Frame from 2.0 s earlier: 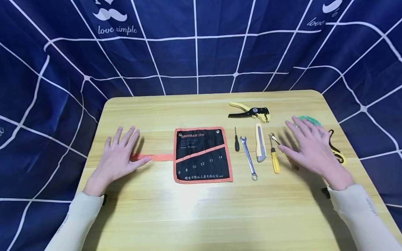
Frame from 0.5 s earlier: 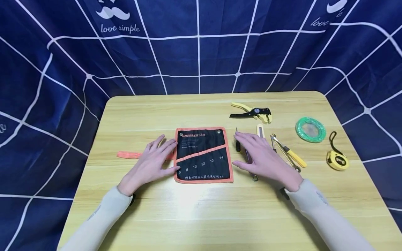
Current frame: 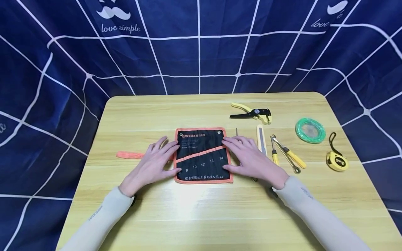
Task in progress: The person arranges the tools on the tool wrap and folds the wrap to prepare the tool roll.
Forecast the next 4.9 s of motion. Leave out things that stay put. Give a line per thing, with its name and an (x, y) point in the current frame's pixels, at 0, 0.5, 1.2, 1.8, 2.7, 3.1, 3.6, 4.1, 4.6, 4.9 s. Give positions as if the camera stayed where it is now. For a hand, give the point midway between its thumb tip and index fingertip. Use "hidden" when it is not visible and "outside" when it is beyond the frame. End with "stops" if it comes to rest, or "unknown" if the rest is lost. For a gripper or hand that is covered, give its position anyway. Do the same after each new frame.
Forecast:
black and orange tool wrap: (202, 155) (201, 156) (199, 153) (197, 153) (198, 152) (196, 148) stops
left hand: (185, 158) (183, 160) (178, 153) (170, 156) (175, 158) (177, 152) (179, 155) (178, 151) (181, 154) (182, 156)

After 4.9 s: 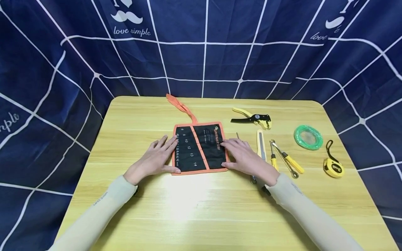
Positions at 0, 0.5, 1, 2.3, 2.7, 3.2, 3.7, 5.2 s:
yellow utility knife: (261, 148) (261, 148) (261, 148) (262, 147) (261, 146) (261, 144) (263, 139) (248, 140)
right hand: (227, 154) (239, 150) (254, 150) (269, 157) (268, 156) (268, 153) (271, 149) (266, 146)

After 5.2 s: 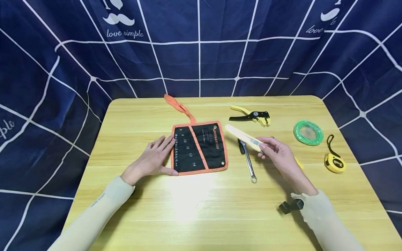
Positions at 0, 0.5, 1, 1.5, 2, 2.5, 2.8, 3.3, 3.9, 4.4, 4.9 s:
yellow utility knife: (246, 138) (237, 147) (232, 158) (228, 163) (225, 162) (219, 162) (216, 162) (212, 162) stops
right hand: (264, 143) (258, 149) (253, 157) (248, 161) (243, 159) (237, 157) (233, 158) (228, 159) (225, 162) stops

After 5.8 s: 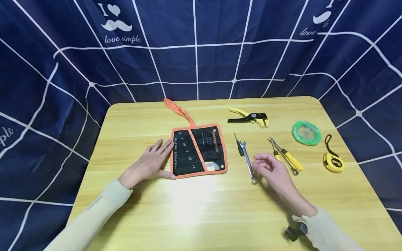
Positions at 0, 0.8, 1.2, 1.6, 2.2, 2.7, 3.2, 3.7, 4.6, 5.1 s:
silver combination wrench: (248, 162) (249, 161) (250, 160) (256, 160) (253, 156) (247, 149) (238, 150) (228, 153) (219, 156) (217, 154)
right hand: (260, 162) (257, 168) (260, 170) (262, 170) (260, 165) (257, 157) (253, 155) (245, 153) (235, 156) (233, 155)

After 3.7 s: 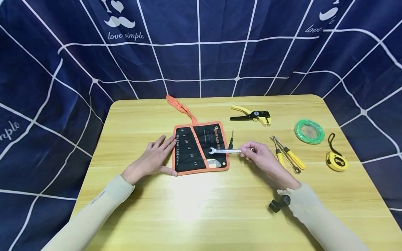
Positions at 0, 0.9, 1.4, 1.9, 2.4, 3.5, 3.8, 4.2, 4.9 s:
silver combination wrench: (231, 151) (221, 154) (219, 152) (217, 152) (214, 153) (208, 155) stops
right hand: (247, 152) (237, 154) (235, 153) (238, 152) (233, 153) (224, 155) (227, 154) (230, 153) (253, 146)

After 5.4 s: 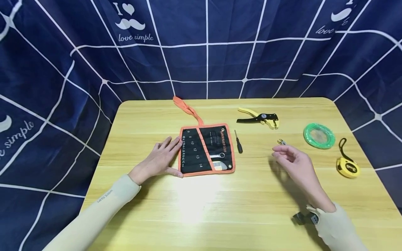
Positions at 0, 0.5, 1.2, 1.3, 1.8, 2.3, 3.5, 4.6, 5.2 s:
gold combination wrench: (294, 157) (294, 157) (295, 159) (295, 159) (294, 160) (293, 161) (286, 154) (254, 146) (235, 148)
right hand: (281, 152) (299, 160) (311, 172) (310, 173) (308, 176) (308, 177) (302, 170) (274, 152) (256, 149)

